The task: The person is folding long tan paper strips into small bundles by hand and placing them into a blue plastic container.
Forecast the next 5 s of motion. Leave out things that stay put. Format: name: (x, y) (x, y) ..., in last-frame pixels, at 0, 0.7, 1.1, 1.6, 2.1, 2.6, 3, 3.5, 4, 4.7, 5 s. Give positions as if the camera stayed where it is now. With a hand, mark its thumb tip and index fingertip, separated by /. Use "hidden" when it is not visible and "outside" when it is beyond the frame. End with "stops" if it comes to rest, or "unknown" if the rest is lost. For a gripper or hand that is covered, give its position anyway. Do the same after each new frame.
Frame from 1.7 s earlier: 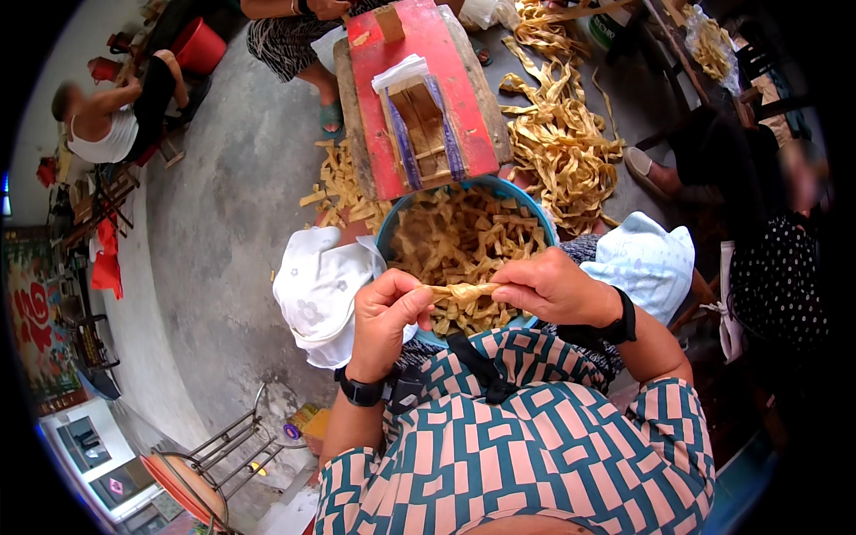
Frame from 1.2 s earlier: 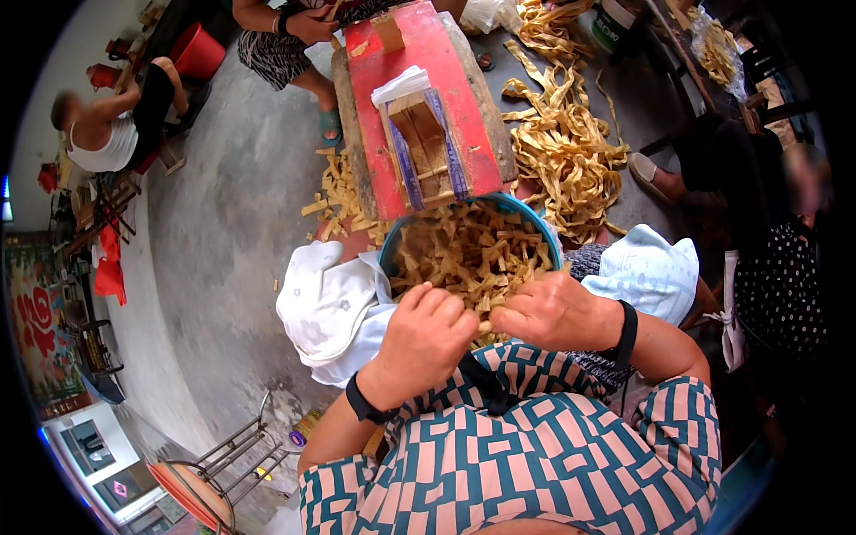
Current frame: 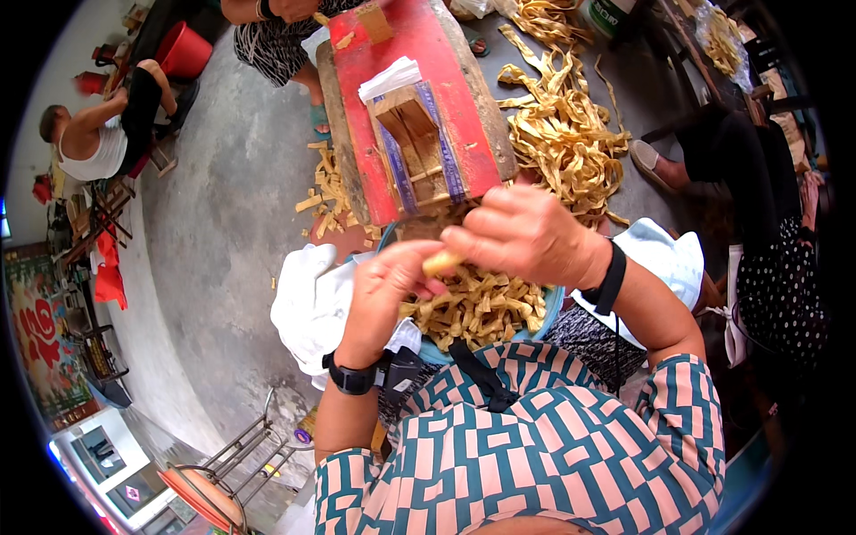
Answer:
long tan paper strip: (441, 262) (457, 300) (482, 292) (477, 300) (470, 312) (479, 307) (486, 307) (427, 149) (454, 284) (468, 299) (480, 281)
left hand: (415, 255)/(440, 258) (473, 349)/(464, 336) (465, 324)/(470, 316) (473, 324)/(473, 316) (441, 318)/(441, 324) (468, 318)/(468, 291) (461, 314)/(460, 304) (391, 158)/(390, 156) (441, 275)/(463, 283) (475, 339)/(475, 326) (471, 327)/(479, 318)
right hand: (477, 249)/(463, 233) (473, 330)/(474, 333) (488, 307)/(469, 309) (487, 308)/(473, 285) (504, 307)/(486, 273) (497, 311)/(509, 309) (508, 307)/(525, 299) (453, 134)/(470, 131) (482, 271)/(481, 262) (480, 315)/(484, 325) (485, 301)/(474, 307)

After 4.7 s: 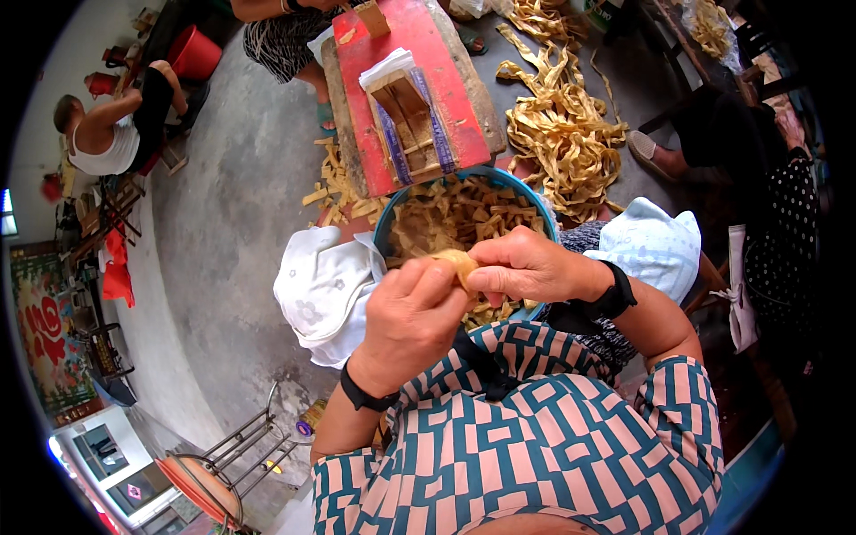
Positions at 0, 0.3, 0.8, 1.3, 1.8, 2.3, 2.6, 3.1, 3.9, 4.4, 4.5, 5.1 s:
long tan paper strip: (457, 262) (468, 243) (471, 259) (468, 286) (456, 266) (480, 316) (445, 181) (477, 113) (410, 271) (474, 273) (472, 256) (477, 262)
left hand: (465, 303)/(464, 289) (460, 290)/(467, 279) (459, 290)/(460, 278) (443, 284)/(442, 292) (427, 275)/(422, 257) (463, 324)/(452, 313) (417, 200)/(415, 190) (374, 180)/(375, 173) (407, 321)/(417, 312) (468, 310)/(479, 298) (466, 300)/(476, 288) (474, 291)/(474, 283)
right hand: (468, 275)/(474, 290) (472, 260)/(463, 269) (473, 264)/(463, 241) (489, 267)/(470, 240) (498, 280)/(483, 266) (515, 314)/(522, 305) (477, 174)/(489, 168) (492, 120)/(498, 119) (468, 275)/(461, 271) (475, 273)/(476, 292) (481, 262)/(481, 279) (481, 267)/(464, 238)

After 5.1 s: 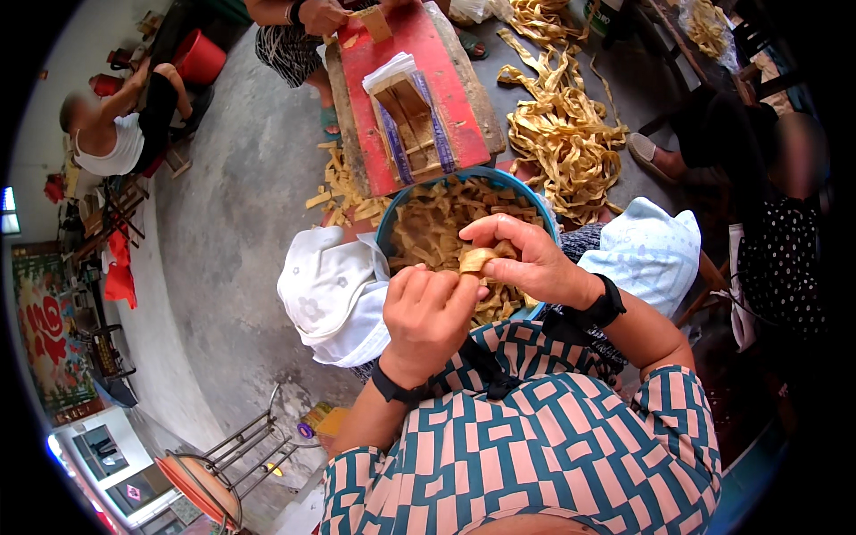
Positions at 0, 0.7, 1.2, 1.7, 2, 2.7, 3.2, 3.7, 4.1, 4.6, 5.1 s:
long tan paper strip: (476, 259) (461, 268) (491, 298) (496, 288) (493, 281) (502, 292) (501, 295) (514, 266) (512, 276) (498, 283) (495, 272)
left hand: (474, 288)/(473, 280) (420, 267)/(426, 276) (475, 318)/(470, 310) (487, 291)/(490, 268) (466, 259)/(486, 242) (473, 318)/(478, 313) (469, 344)/(472, 350) (500, 304)/(504, 288) (498, 311)/(514, 297) (473, 284)/(481, 279) (485, 292)/(478, 282)
right hand: (481, 264)/(464, 236) (494, 271)/(484, 244) (508, 305)/(516, 303) (516, 326)/(525, 319) (503, 300)/(510, 286) (536, 266)/(533, 259) (542, 258)/(538, 251) (531, 285)/(522, 287) (509, 285)/(510, 299) (510, 287)/(502, 280) (503, 284)/(482, 247)

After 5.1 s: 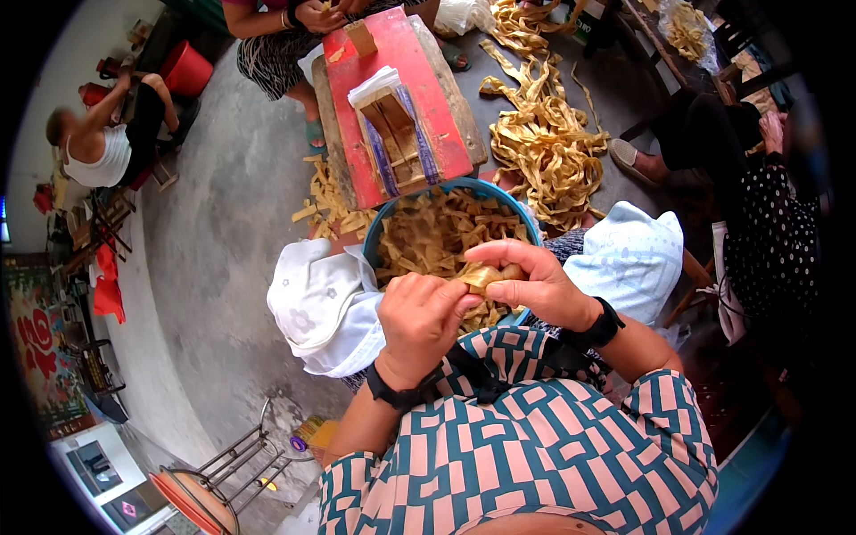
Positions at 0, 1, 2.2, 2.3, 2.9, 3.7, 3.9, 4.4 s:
long tan paper strip: (480, 278) (458, 284) (456, 305) (457, 304) (451, 288) (456, 123) (464, 181) (440, 261)
small knotted tan bundle: hidden hidden hidden hidden hidden (347, 176) (396, 236) hidden
left hand: (472, 298)/(464, 288) (406, 281)/(429, 301) (457, 312)/(448, 307) (456, 314)/(448, 308) (435, 295)/(434, 287) (341, 182)/(348, 182) (368, 219)/(400, 218) (426, 266)/(439, 257)
right hand: (488, 289)/(467, 255) (491, 290)/(490, 280) (467, 305)/(464, 301) (469, 308)/(467, 304) (478, 289)/(478, 277) (462, 135)/(466, 129) (469, 182)/(465, 193) (473, 253)/(468, 239)

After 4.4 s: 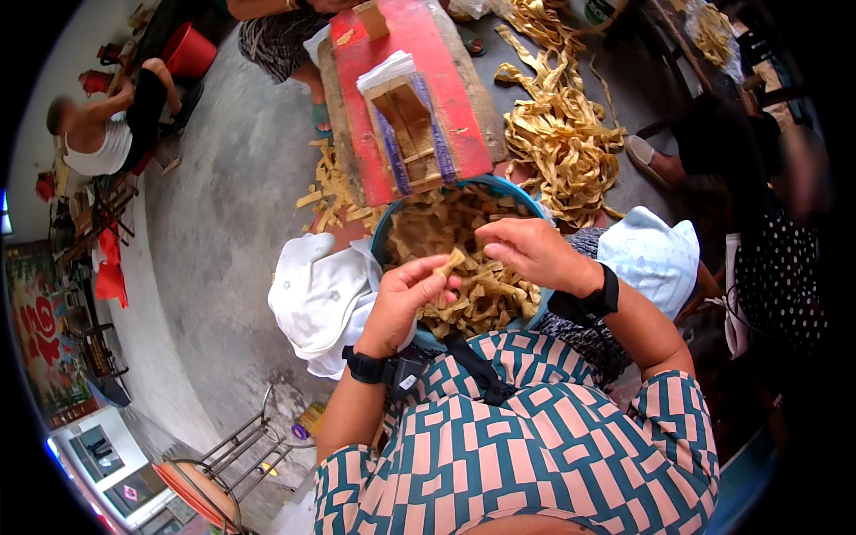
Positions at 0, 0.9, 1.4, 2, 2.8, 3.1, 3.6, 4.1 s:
long tan paper strip: hidden (532, 184) (537, 137) (625, 57) (546, 232) (528, 249) (483, 320) (446, 304)
left hand: (436, 269)/(449, 259) (318, 323)/(319, 311) (328, 319)/(326, 304) (443, 281)/(445, 251) (405, 345)/(402, 341) (401, 337)/(406, 344) (456, 361)/(465, 371) (458, 340)/(449, 333)
right hand: (486, 256)/(480, 240) (531, 195)/(528, 188) (540, 136)/(540, 134) (706, 185)/(682, 132) (674, 137)/(671, 131) (647, 151)/(637, 136) (500, 284)/(487, 266) (469, 334)/(462, 338)

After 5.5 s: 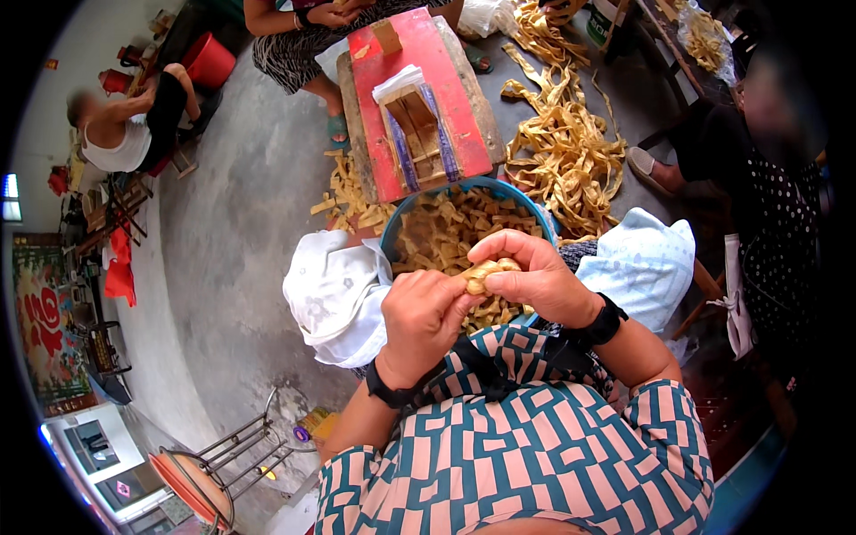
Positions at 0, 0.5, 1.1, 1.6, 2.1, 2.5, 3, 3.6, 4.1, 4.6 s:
long tan paper strip: (487, 274) (467, 284) (489, 307) (420, 128) (470, 173) (450, 233) (469, 257) (480, 265) (483, 258) (471, 264)
left hand: (473, 296)/(464, 286) (432, 283)/(436, 292) (465, 313)/(464, 302) (395, 143)/(394, 140) (409, 201)/(412, 192) (391, 260)/(415, 270) (474, 296)/(475, 287) (460, 270)/(467, 256) (482, 281)/(479, 271) (431, 263)/(430, 269)
right hand: (487, 279)/(471, 257) (509, 283)/(497, 253) (507, 309)/(514, 301) (459, 127)/(458, 122) (497, 166)/(487, 158) (491, 211)/(479, 194) (483, 278)/(481, 296) (495, 267)/(491, 267) (488, 264)/(469, 238) (507, 265)/(495, 240)

